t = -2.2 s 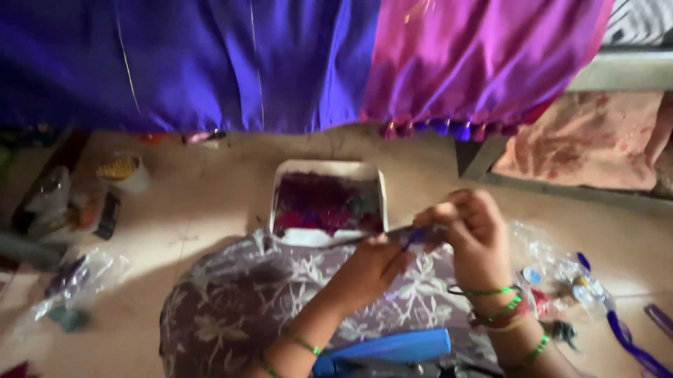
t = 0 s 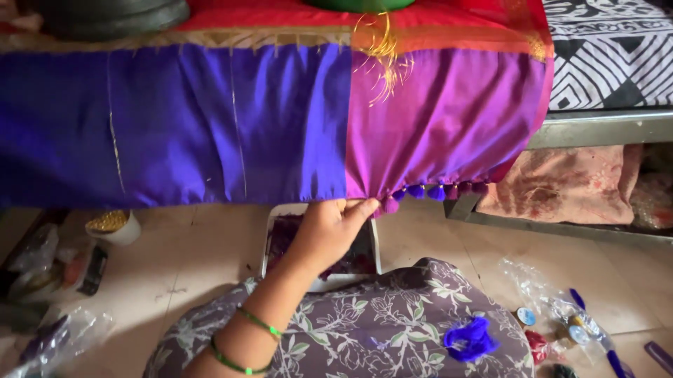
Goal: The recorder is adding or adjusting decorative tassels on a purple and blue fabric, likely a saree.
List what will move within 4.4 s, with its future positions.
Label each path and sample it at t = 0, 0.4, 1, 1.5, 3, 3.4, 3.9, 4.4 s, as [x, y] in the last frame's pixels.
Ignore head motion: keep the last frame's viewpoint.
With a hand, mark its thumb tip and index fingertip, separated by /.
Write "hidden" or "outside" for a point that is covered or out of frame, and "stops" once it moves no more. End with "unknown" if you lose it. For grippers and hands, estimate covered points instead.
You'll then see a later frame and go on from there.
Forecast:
black-handled scissors: hidden hidden [521, 243] [517, 242] outside stops
small blue silk thread bundle: [470, 338] [470, 338] [470, 338] [470, 338] [470, 338] [470, 338] [470, 311] [282, 316]
long magenta silk thread bundle: hidden hidden hidden hidden outside outside [654, 348] [509, 328]
left hand: [374, 201]/[382, 192] [385, 194]/[390, 198] [390, 201]/[389, 204] [392, 195]/[394, 200] [392, 191]/[393, 192] [386, 234]/[386, 238] [427, 314]/[423, 316] [284, 366]/[274, 341]

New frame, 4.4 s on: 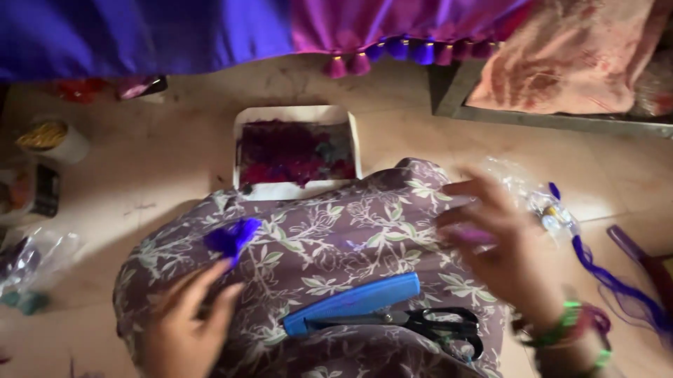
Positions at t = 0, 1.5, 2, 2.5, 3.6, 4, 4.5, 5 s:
blue plastic comb: [354, 301] [409, 222] outside [486, 219] [479, 216] [519, 213] [484, 202] [490, 198]
long magenta silk thread bundle: [471, 235] hidden [601, 153] [437, 258] [417, 246] [428, 247] [417, 244] [417, 243]
left hand: [240, 287]/[228, 264] [428, 106]/[417, 102] [634, 128]/[638, 101] [375, 270]/[379, 275] [354, 250]/[358, 257] [353, 257]/[358, 264] [346, 254]/[350, 260] [344, 252]/[348, 259]
right hand: [443, 241]/[441, 228] [466, 269]/[464, 253] outside [508, 257]/[513, 248] [509, 251]/[507, 246] [526, 256]/[522, 253] [509, 246]/[513, 231] [509, 240]/[511, 231]

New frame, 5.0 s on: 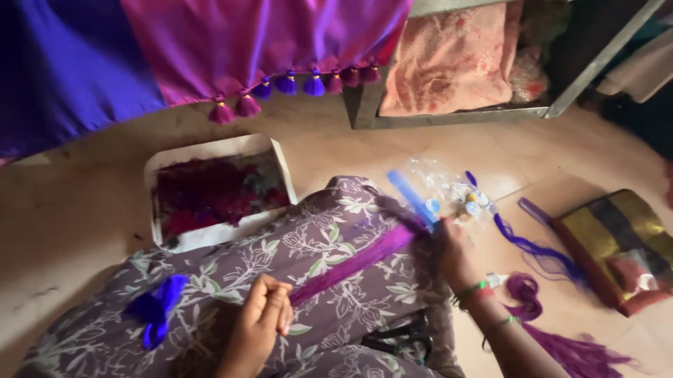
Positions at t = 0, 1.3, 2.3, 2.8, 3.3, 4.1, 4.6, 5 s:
blue plastic comb: [415, 202] [413, 234] [394, 241] [466, 222] [429, 220] [407, 245] [463, 242] [439, 242]
long magenta silk thread bundle: [355, 264] [355, 263] [363, 267] [364, 263] [359, 265] [350, 268] [355, 263] [224, 259]
left hand: [285, 291]/[291, 297] [292, 290]/[298, 294] [301, 289]/[304, 294] [280, 285]/[286, 289] [281, 285]/[286, 289] [273, 285]/[278, 290] [266, 287]/[273, 290] [147, 216]/[153, 217]
right hand: [439, 238]/[440, 229] [452, 275]/[446, 267] [451, 269]/[447, 262] [464, 256]/[466, 255] [459, 257]/[457, 252] [453, 285]/[452, 263] [481, 273]/[476, 272] [487, 267]/[477, 264]

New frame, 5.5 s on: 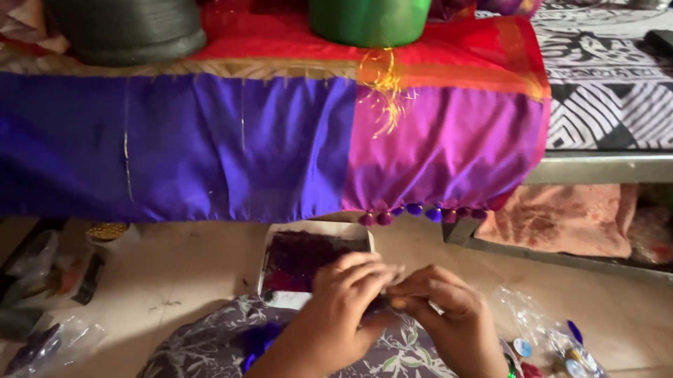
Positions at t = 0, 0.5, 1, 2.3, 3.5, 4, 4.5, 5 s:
long magenta silk thread bundle: [381, 300] [475, 251] [357, 270] hidden [474, 135] [500, 246] [363, 297] [355, 268]
purple and blue silk saree: [305, 131] [305, 131] [302, 147] [307, 147] [313, 143] [310, 144] [305, 147] [305, 152]
left hand: [392, 315]/[390, 282] [352, 294]/[351, 295] [349, 234]/[355, 235] [362, 235]/[367, 242] [350, 216]/[360, 212] [356, 234]/[359, 235] [360, 243]/[375, 245] [352, 242]/[365, 243]
right hand: [400, 303]/[398, 292] [578, 219]/[581, 205] [373, 247]/[367, 250] [406, 235]/[411, 219] [461, 245]/[459, 245] unknown

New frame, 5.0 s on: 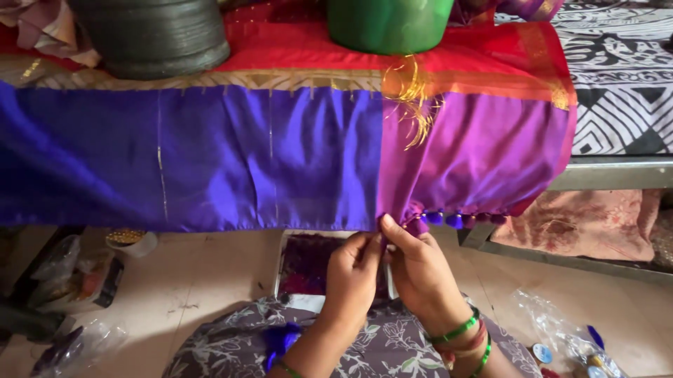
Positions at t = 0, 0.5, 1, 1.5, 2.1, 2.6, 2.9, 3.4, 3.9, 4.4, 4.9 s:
long magenta silk thread bundle: [382, 262] [379, 267] [377, 270] [391, 269] [388, 270] [387, 250] [399, 268] [375, 272] [350, 276] [381, 262] [385, 247]
purple and blue silk saree: [331, 147] [328, 144] [332, 144] [340, 155] [345, 149] [343, 152] [339, 146] [334, 146] [340, 144] [350, 139] [353, 141]
left hand: [379, 236]/[392, 237] [385, 232]/[391, 234] [386, 232]/[393, 234] [401, 243]/[405, 241] [402, 236]/[407, 239] [382, 230]/[385, 232] [397, 242]/[401, 243] [393, 235]/[399, 241] [386, 239]/[386, 246] [387, 232]/[391, 234] [386, 230]/[381, 227]
right hand: [390, 217]/[385, 220] [391, 240]/[386, 223] [395, 244]/[384, 248] [453, 171]/[443, 159] [419, 273]/[417, 269] [582, 316]/[570, 296] [412, 284]/[400, 255] [385, 287]/[400, 256] [425, 228]/[426, 219] [375, 214]/[366, 209] [383, 204]/[378, 187]

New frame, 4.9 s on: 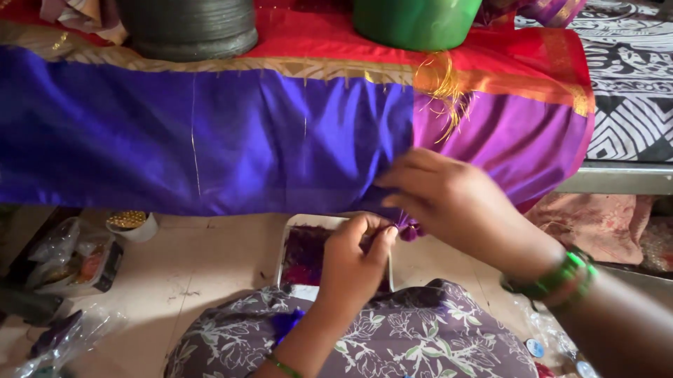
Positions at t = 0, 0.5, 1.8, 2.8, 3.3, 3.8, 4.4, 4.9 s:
long magenta silk thread bundle: [387, 247] [379, 266] [388, 263] [398, 251] [390, 265] [392, 243] [397, 260] [394, 237]
left hand: [388, 229]/[382, 226] [385, 239]/[388, 234] [392, 239]/[393, 231] [405, 245]/[395, 240] [396, 236]/[389, 232] [403, 246]/[396, 246] [401, 242]/[398, 238] [389, 242]/[387, 234]
right hand: [390, 203]/[385, 185] [422, 256]/[414, 249] [442, 249]/[417, 236] [416, 233]/[410, 232] [406, 235]/[403, 236] [406, 233]/[408, 226] [422, 226]/[416, 219] [411, 234]/[403, 225]

